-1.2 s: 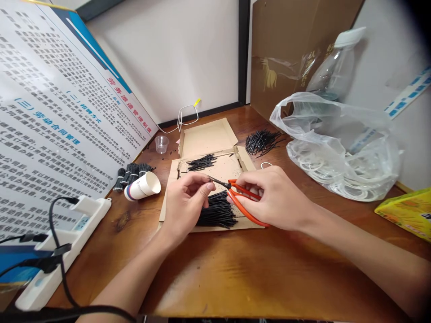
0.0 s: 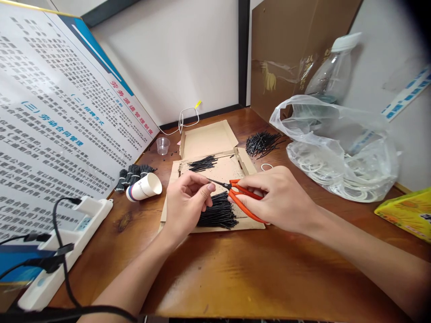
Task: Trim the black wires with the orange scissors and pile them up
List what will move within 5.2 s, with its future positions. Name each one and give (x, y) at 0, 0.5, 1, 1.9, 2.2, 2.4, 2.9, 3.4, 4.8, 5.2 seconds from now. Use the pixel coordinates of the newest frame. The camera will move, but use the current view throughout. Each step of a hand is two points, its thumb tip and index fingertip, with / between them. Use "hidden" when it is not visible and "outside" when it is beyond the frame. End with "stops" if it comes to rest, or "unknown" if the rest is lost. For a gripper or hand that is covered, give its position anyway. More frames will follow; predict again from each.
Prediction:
orange-handled scissors: (233, 188) (234, 189) (235, 189) (236, 187) (236, 184) (241, 175) (246, 164) (243, 169) (235, 186) (242, 171)
short black wire: (207, 182) (208, 182) (208, 182) (209, 181) (208, 182) (200, 180) (209, 162) hidden hidden hidden
short black wire: hidden hidden hidden hidden hidden hidden hidden hidden (207, 184) (201, 175)
left hand: (217, 183)/(208, 186) (216, 184)/(209, 186) (216, 183)/(211, 185) (215, 182)/(213, 184) (213, 181)/(213, 183) (205, 179)/(208, 181) (207, 168)/(209, 169) (211, 196)/(215, 201) (209, 183)/(212, 185) (201, 176)/(204, 179)
right hand: (236, 191)/(249, 203) (236, 191)/(250, 202) (235, 192)/(248, 202) (236, 191)/(249, 202) (238, 185)/(249, 197) (240, 178)/(254, 189) (245, 167)/(261, 178) (244, 175)/(259, 184) (238, 190)/(250, 200) (242, 176)/(262, 184)

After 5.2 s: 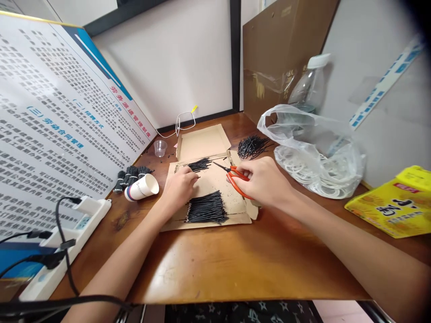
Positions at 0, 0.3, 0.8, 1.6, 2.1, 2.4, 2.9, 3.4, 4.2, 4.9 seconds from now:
orange-handled scissors: (232, 172) (236, 167) (233, 173) (225, 188) (223, 190) (224, 191) (224, 190) (224, 190) (233, 172) (231, 177)
short black wire: (197, 177) (202, 160) hidden hidden hidden hidden hidden hidden hidden hidden
short black wire: hidden hidden hidden (201, 185) (201, 186) (200, 185) (200, 186) (200, 185) (202, 165) hidden
left hand: (196, 177)/(199, 180) (195, 164)/(201, 165) (206, 197)/(208, 200) (202, 186)/(205, 189) (203, 188)/(204, 191) (203, 188)/(203, 191) (205, 189)/(203, 192) (204, 189)/(203, 191) (200, 170)/(202, 171) (208, 200)/(211, 200)
right hand: (232, 177)/(249, 184) (236, 173)/(252, 178) (235, 178)/(248, 182) (226, 193)/(234, 199) (226, 193)/(237, 203) (225, 195)/(233, 202) (224, 195)/(234, 202) (224, 194)/(235, 202) (233, 176)/(248, 183) (232, 181)/(242, 188)

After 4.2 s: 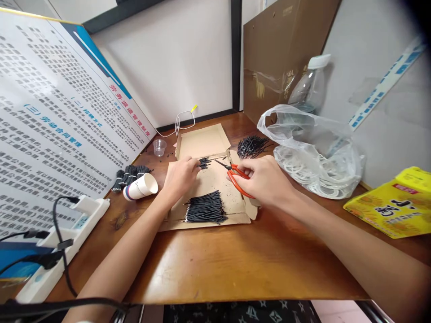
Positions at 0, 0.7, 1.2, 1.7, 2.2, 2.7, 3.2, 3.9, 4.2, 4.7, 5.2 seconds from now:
orange-handled scissors: (232, 170) (230, 176) (230, 177) (229, 177) (230, 177) (225, 186) (223, 190) stops
left hand: (199, 169)/(201, 170) (207, 199)/(210, 199) (207, 196)/(208, 201) (204, 195)/(205, 199) (206, 194)/(208, 199) (200, 184)/(204, 186) (201, 186)/(203, 192) stops
right hand: (232, 175)/(248, 182) (231, 180)/(241, 187) (230, 181)/(242, 187) (232, 182)/(242, 188) (233, 181)/(240, 187) (225, 191)/(232, 196) (224, 191)/(235, 200) (225, 194)/(241, 202) (226, 191)/(239, 201) (226, 194)/(242, 201) (226, 194)/(240, 202)

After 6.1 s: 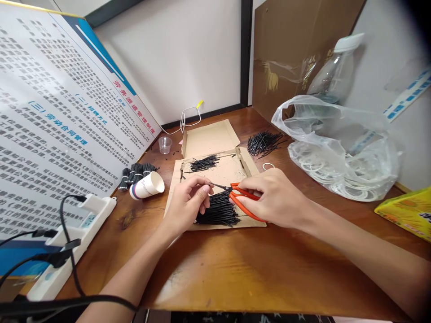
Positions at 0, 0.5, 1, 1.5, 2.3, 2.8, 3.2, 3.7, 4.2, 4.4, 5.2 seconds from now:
orange-handled scissors: (234, 191) (234, 190) (242, 172) (244, 171) (240, 179) (235, 188) stops
short black wire: (209, 185) (209, 183) (208, 167) hidden hidden hidden hidden hidden hidden hidden hidden
left hand: (212, 186)/(212, 190) (214, 186)/(211, 190) (207, 171)/(208, 173) (217, 196)/(218, 198) (213, 190)/(213, 192) (213, 184)/(210, 186) (214, 186)/(212, 187) stops
right hand: (238, 193)/(255, 202) (237, 192)/(255, 202) (243, 177)/(261, 187) (245, 175)/(262, 182) (240, 184)/(252, 191) (238, 191)/(251, 200) (238, 191)/(253, 200) (238, 191)/(247, 198) (237, 189)/(249, 199) (238, 190)/(251, 199) (238, 188)/(254, 198)

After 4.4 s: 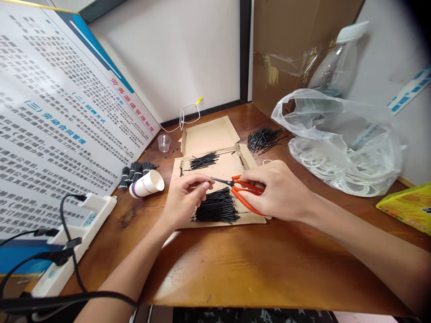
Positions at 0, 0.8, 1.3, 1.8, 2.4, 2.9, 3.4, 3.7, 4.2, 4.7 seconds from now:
orange-handled scissors: (235, 185) (234, 185) (243, 168) (242, 170) (239, 175) (237, 181) (233, 186) stops
short black wire: (208, 180) (209, 182) (211, 155) hidden hidden hidden hidden hidden hidden hidden
short black wire: hidden hidden hidden hidden (213, 190) (207, 182) stops
left hand: (212, 184)/(214, 185) (211, 183)/(215, 186) (206, 157)/(209, 159) (218, 197)/(219, 201) (212, 190)/(213, 194) (209, 185)/(211, 185) stops
right hand: (237, 188)/(250, 197) (237, 186)/(253, 195) (242, 171)/(258, 180) (245, 173)/(259, 180) (240, 179)/(252, 187) (238, 185)/(250, 191) (236, 190)/(253, 197) stops

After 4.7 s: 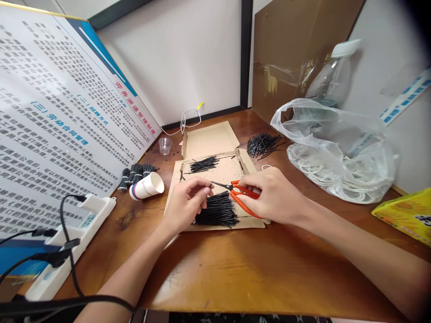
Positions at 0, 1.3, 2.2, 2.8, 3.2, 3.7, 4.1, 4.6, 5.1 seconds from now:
orange-handled scissors: (234, 189) (234, 188) (239, 174) (239, 175) (240, 177) (241, 177) (243, 174) (235, 183) (233, 188)
short black wire: (209, 185) (209, 187) (204, 162) (208, 162) hidden hidden hidden hidden hidden
left hand: (212, 189)/(212, 190) (211, 189)/(208, 191) (200, 165)/(202, 166) (205, 170)/(206, 171) (215, 196)/(217, 203) unknown
right hand: (237, 192)/(251, 200) (234, 190)/(250, 200) (239, 177)/(251, 186) (239, 179)/(252, 187) (245, 181)/(257, 187) (244, 179)/(259, 186) (245, 177)/(257, 185) (236, 189)/(247, 197) (236, 192)/(240, 199)

